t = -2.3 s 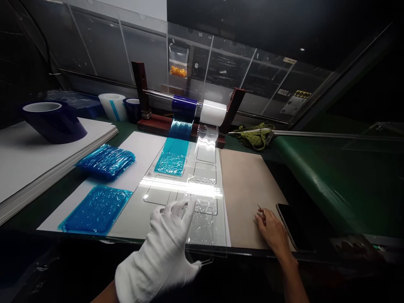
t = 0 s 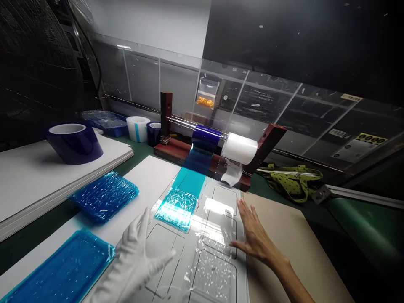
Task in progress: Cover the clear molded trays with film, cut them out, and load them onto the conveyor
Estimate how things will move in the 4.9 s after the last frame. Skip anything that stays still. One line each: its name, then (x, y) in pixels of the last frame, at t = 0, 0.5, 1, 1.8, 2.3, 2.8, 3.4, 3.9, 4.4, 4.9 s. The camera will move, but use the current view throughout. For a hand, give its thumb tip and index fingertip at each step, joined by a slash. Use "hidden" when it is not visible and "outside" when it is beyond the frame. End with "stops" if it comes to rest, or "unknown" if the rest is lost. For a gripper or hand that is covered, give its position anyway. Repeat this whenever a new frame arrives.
blue film strip: (187, 189) (186, 190) (184, 191) (140, 264) (151, 256) (163, 241) stops
clear molded tray: (213, 274) (213, 274) (213, 274) (213, 274) (213, 274) (213, 274) (213, 274) (213, 274) (213, 274) outside
clear molded tray: (177, 209) (177, 209) (175, 217) outside outside outside stops
right hand: (230, 239)/(238, 203) (238, 273)/(247, 237) (229, 268)/(225, 249) outside outside outside (203, 290)/(202, 295) outside outside outside

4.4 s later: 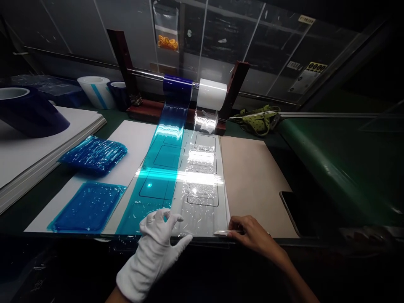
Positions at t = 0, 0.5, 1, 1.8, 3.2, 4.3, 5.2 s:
craft knife: (239, 233) (234, 236) (240, 231) (228, 233) (253, 176) (228, 187) hidden
clear molded tray: (202, 181) (202, 181) (202, 181) (202, 181) (202, 181) (198, 186) (167, 147)
clear molded tray: (199, 220) (198, 222) (151, 197) (155, 182) stops
left hand: (185, 232)/(177, 220) (175, 223)/(187, 219) (161, 185)/(159, 187) (152, 165)/(151, 162) (188, 168)/(182, 165) (183, 178)/(190, 182) (158, 135)/(155, 132)
right hand: (228, 231)/(231, 236) (228, 234)/(231, 237) (238, 228)/(240, 233) (230, 233)/(225, 233) (238, 175)/(237, 177) (223, 188)/(227, 191) unknown

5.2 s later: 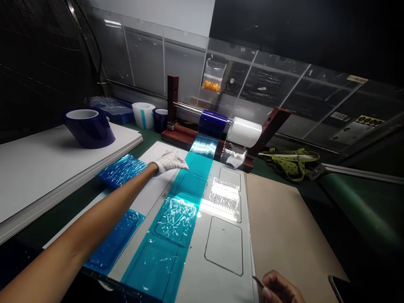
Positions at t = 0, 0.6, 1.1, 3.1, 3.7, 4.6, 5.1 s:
craft knife: hidden (222, 262) (174, 234) (230, 287) (198, 204) (237, 237) (216, 238)
left hand: (187, 165)/(185, 161) (150, 224)/(143, 217) (135, 255)/(143, 248) unknown

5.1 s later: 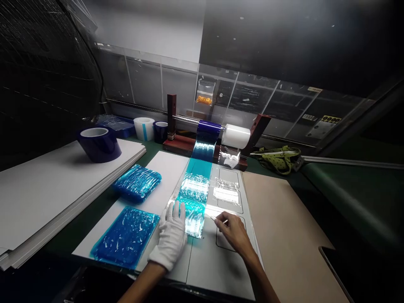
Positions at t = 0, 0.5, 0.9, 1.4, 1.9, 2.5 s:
craft knife: (224, 226) (234, 265) (234, 270) (232, 247) (248, 236) (259, 217)
clear molded tray: (191, 219) (199, 262) (164, 251) (126, 235) (138, 228) (138, 228)
left hand: (181, 229)/(183, 204) (191, 296)/(176, 248) (142, 248)/(138, 237) (117, 223)/(117, 220) unknown
right hand: (217, 219)/(217, 225) (213, 267)/(221, 273) (223, 260)/(219, 249) (226, 249)/(225, 233) (247, 234)/(245, 233) (253, 212)/(249, 213)

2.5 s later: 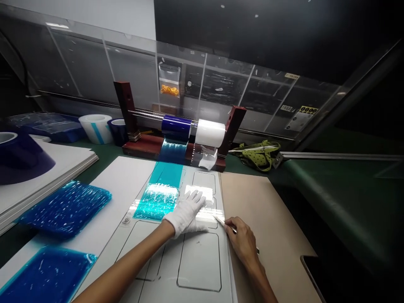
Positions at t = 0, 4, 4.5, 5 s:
craft knife: (235, 231) hidden hidden (280, 276)
clear film strip: (201, 185) (199, 222) stops

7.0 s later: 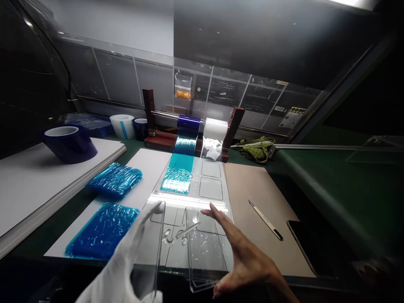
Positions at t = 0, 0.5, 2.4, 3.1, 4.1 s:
craft knife: (266, 221) hidden (258, 209) outside outside
clear molded tray: hidden (171, 236) (192, 237) outside outside
clear plastic sprue: (180, 233) (188, 225) hidden hidden hidden
right hand: (215, 295)/(218, 204) (225, 248)/(209, 195) (259, 209)/(258, 214) outside outside

